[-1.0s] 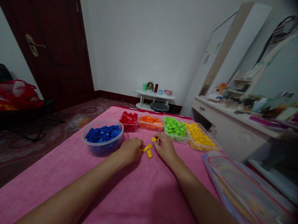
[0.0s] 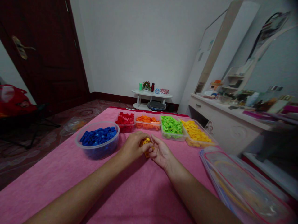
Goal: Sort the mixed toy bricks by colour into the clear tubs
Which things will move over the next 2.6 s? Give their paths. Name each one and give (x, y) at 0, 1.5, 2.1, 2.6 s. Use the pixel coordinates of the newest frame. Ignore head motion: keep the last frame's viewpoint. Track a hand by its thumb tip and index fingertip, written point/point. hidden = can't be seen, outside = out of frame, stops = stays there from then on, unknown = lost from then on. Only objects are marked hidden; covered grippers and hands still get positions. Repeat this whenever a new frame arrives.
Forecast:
bunch of yellow toy bricks: (147, 144) (154, 149) (194, 122) hidden
left hand: (151, 143)/(151, 142) (153, 143)/(158, 139) (152, 149)/(154, 144) (160, 164)/(163, 152)
right hand: (150, 134)/(147, 139) (152, 135)/(148, 144) (201, 115)/(193, 117) (208, 109)/(197, 112)

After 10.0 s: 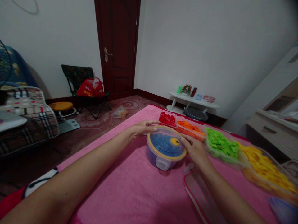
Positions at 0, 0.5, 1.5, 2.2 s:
left hand: (160, 130)/(162, 123) (159, 132)/(164, 126) (164, 167)/(178, 138) (162, 132)/(155, 129)
right hand: (180, 137)/(176, 133) (181, 138)/(175, 135) (183, 135)/(173, 132) (183, 139)/(175, 143)

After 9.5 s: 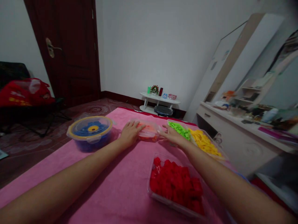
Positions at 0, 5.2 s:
clear lid with red rim: (146, 129) (145, 121)
left hand: (140, 136)/(145, 126) (166, 135)/(165, 142)

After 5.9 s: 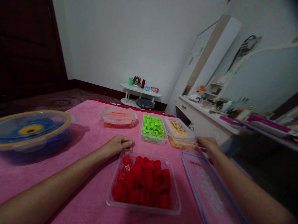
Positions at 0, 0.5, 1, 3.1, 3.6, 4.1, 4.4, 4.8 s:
clear lid with blue rim: (210, 189) (210, 189) (210, 189) hidden (162, 112) (152, 120) (153, 122) (153, 123)

